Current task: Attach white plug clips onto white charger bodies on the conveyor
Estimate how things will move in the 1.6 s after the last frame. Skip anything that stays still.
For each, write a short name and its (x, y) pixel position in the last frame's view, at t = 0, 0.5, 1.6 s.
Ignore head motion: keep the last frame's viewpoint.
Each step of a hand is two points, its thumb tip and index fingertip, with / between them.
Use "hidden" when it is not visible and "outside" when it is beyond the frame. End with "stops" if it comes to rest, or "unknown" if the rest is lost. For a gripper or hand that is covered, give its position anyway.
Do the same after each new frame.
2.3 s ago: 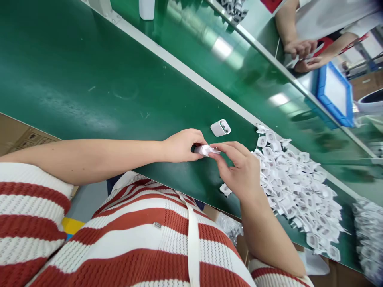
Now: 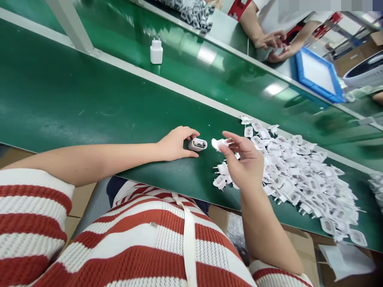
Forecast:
white plug clip: (219, 144) (198, 142) (198, 141)
right hand: (220, 145)/(221, 137) (205, 143)/(200, 140) (201, 150)/(204, 131)

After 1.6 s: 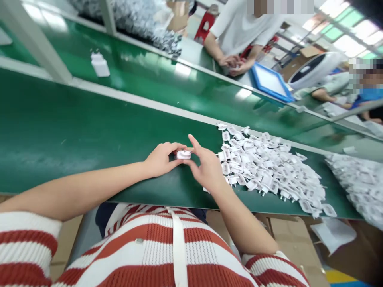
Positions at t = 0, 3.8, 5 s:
white charger body: (183, 156) hidden (24, 44)
white plug clip: (184, 152) hidden (13, 31)
right hand: (188, 160)/(188, 143) (338, 230)/(325, 241) (318, 135)/(324, 136)

